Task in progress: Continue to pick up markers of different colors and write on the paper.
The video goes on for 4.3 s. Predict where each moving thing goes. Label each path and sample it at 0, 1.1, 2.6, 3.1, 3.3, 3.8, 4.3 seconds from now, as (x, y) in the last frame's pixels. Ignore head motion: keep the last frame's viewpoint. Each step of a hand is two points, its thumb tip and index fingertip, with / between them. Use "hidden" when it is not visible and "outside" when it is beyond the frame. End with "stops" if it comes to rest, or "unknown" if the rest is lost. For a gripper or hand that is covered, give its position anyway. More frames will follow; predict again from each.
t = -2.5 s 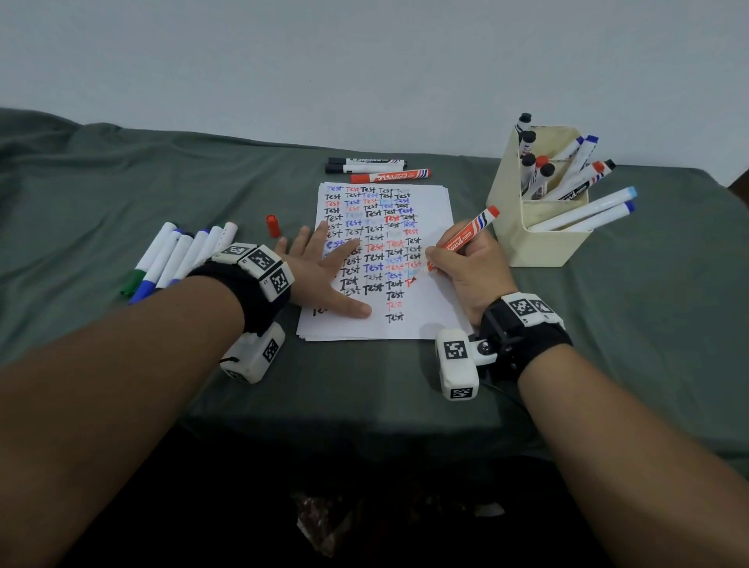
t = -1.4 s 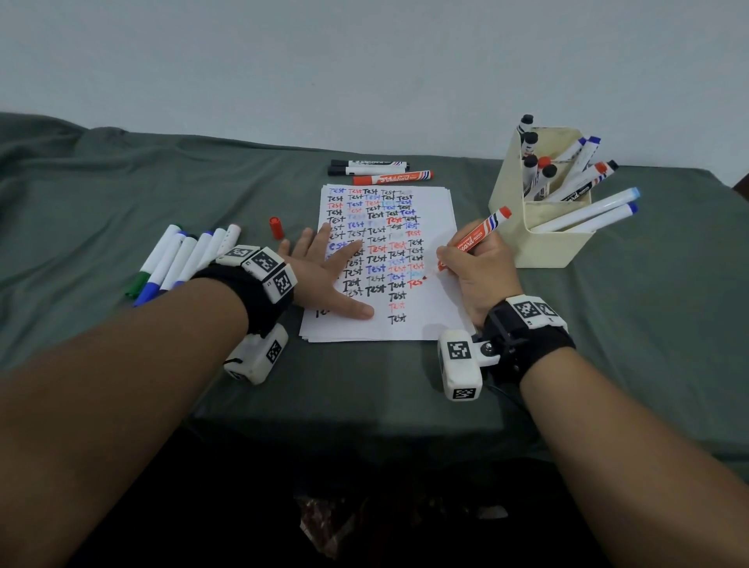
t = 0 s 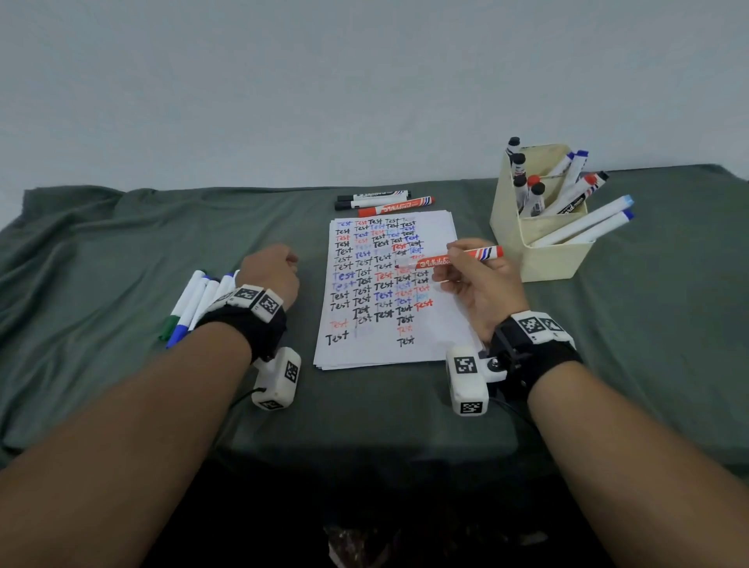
red whiteboard marker: (454, 259) (424, 270) (543, 149) (540, 214) (541, 218) (544, 229) (544, 229)
red marker cap: hidden (375, 271) (495, 193) hidden hidden hidden hidden
left hand: (287, 266)/(294, 259) (370, 267)/(367, 269) (378, 306)/(354, 255) (378, 307)/(354, 256) (378, 307)/(353, 255) (378, 306)/(352, 255) (374, 294)/(355, 257)
right hand: (448, 254)/(449, 250) (430, 268)/(429, 259) (555, 139)/(596, 71) (545, 201)/(550, 167) (512, 190)/(522, 142) (380, 218)/(383, 178) (394, 277)/(423, 235)

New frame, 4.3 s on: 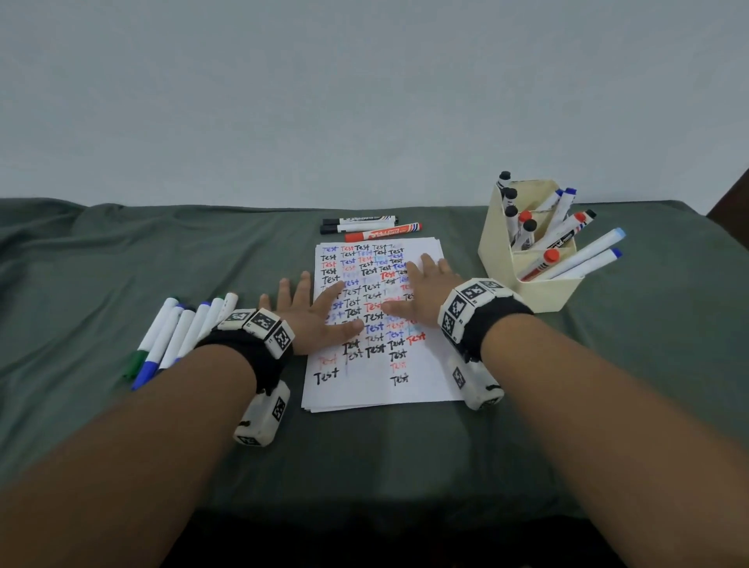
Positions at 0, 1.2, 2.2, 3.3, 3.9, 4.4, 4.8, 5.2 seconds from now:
black whiteboard marker: (359, 220) (353, 217) (391, 249) (394, 238) (461, 278) (463, 302) (453, 307) (460, 303)
left hand: (365, 327)/(341, 284) (342, 226)/(338, 209) (352, 263)/(309, 191) (366, 356)/(362, 299) (371, 363)/(358, 301) stops
right hand: (384, 306)/(412, 262) (376, 302)/(413, 262) (409, 262)/(411, 266) (397, 251)/(380, 230) (461, 268)/(451, 272) (431, 304)/(447, 300) (422, 310)/(435, 304) (428, 306)/(442, 303)

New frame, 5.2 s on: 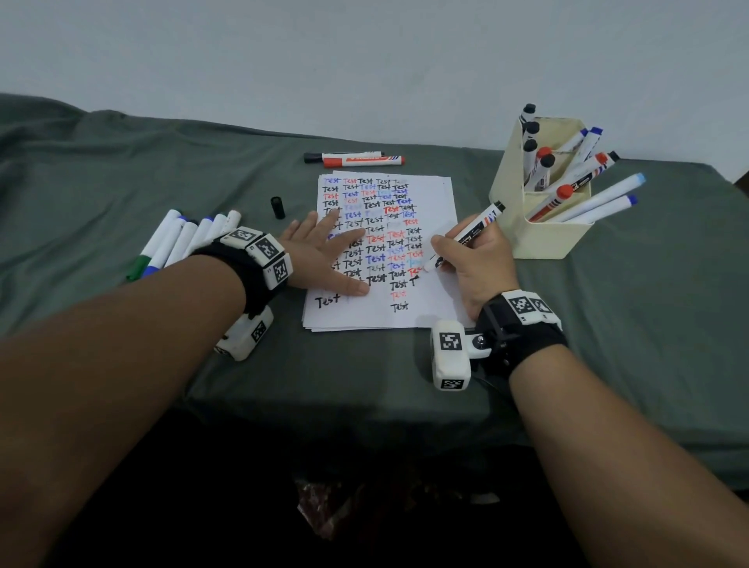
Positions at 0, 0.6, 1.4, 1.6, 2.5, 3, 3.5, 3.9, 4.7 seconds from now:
black whiteboard marker: (465, 237) (468, 236) (471, 236) (478, 233) (445, 225) (431, 230) (412, 242) (412, 240) (597, 87)
black marker cap: (277, 207) (277, 207) (277, 207) (277, 207) (325, 215) (353, 220) (366, 236) (366, 237) (534, 134)
left hand: (370, 290)/(361, 230) (371, 290)/(362, 232) (370, 291)/(362, 232) (368, 292)/(360, 232) (280, 215)/(286, 219) (338, 212)/(346, 216) (353, 228)/(363, 233) (353, 228)/(361, 233) (374, 264)/(340, 219)
right hand: (432, 240)/(446, 236) (437, 239)/(451, 236) (441, 243)/(458, 237) (449, 229)/(466, 232) (449, 226)/(447, 217) (433, 233)/(438, 220) (413, 245)/(420, 228) (408, 244)/(415, 228) (610, 78)/outside

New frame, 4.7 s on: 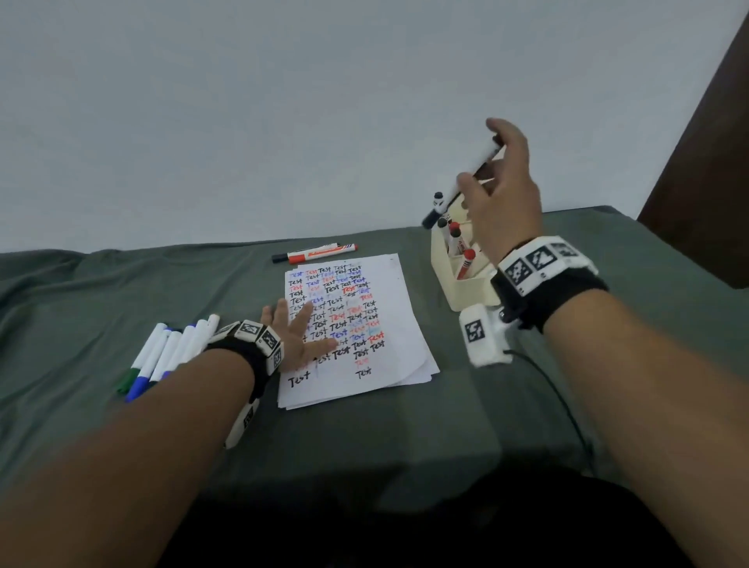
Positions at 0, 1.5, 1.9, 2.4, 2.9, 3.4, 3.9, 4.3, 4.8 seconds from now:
black whiteboard marker: (465, 182) (447, 212) stops
black whiteboard marker: (305, 252) (305, 252) (305, 252) (305, 252) (305, 248) (337, 259) (345, 278) (336, 282) (350, 281)
black marker cap: (280, 258) (280, 258) (280, 258) (291, 259) (305, 261) (320, 263) hidden hidden hidden
left hand: (336, 338)/(307, 304) (335, 343)/(306, 305) (322, 283)/(296, 267) (302, 261)/(297, 257) (281, 257)/(285, 256) (316, 265)/(324, 265) (332, 279)/(325, 290) (327, 294)/(329, 276) (248, 294)/(256, 294)
right hand: (468, 176)/(489, 122) (352, 292)/(354, 265) (349, 309)/(360, 282) (349, 312)/(363, 281) (349, 311)/(364, 280) (361, 279)/(358, 258) (363, 286)/(356, 283) (361, 290)/(359, 287) (370, 284)/(372, 285)

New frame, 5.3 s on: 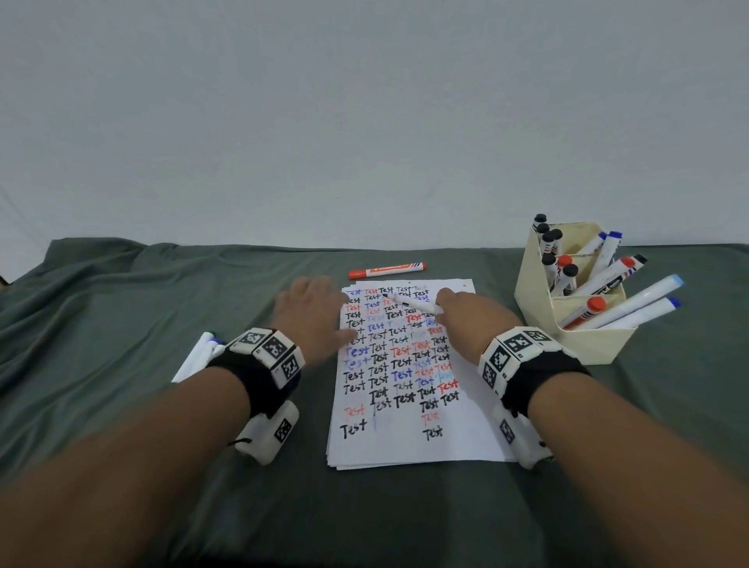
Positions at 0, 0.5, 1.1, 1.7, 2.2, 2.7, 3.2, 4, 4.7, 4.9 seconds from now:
black whiteboard marker: (420, 305) (421, 305) (454, 306) (478, 360) (494, 351) (483, 359) (487, 355) (498, 353) stops
left hand: (361, 332)/(347, 300) (392, 419)/(365, 334) stops
right hand: (445, 316)/(446, 312) (441, 313)/(445, 310) (443, 332)/(444, 295) (482, 338)/(471, 351) (454, 375)/(474, 360) (449, 389)/(466, 376) (450, 385)/(464, 372) (458, 379)/(476, 370) (455, 368)/(475, 360) (459, 366)/(474, 357)

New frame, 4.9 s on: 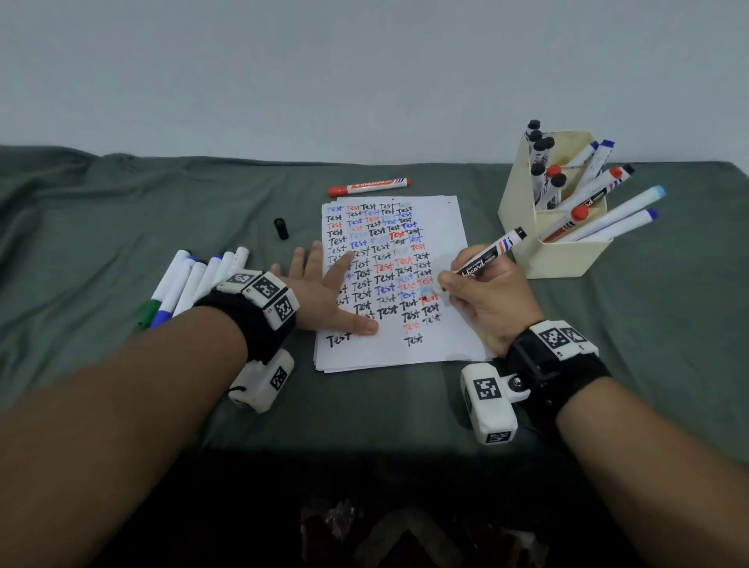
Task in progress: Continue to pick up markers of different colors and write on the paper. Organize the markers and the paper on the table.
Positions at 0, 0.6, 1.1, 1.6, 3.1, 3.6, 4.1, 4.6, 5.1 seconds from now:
black whiteboard marker: (483, 259) (447, 264) (443, 260) (448, 263) (518, 99) (544, 142) stops
black marker cap: (281, 228) (330, 236) (376, 243) (382, 243) (476, 139) hidden hidden hidden hidden
left hand: (378, 329)/(349, 255) (292, 235)/(291, 223) (368, 233)/(369, 242) (370, 235)/(372, 243) (397, 298)/(364, 242) (394, 301)/(362, 243) (395, 300)/(362, 242) (394, 301)/(365, 246) (344, 185)/(333, 193)
right hand: (440, 278)/(456, 269) (449, 261)/(445, 257) (448, 263)/(442, 249) (449, 263)/(443, 251) (524, 88)/outside (571, 121)/(571, 104) (412, 201)/(406, 146) (389, 287)/(406, 234) (383, 287)/(405, 235)

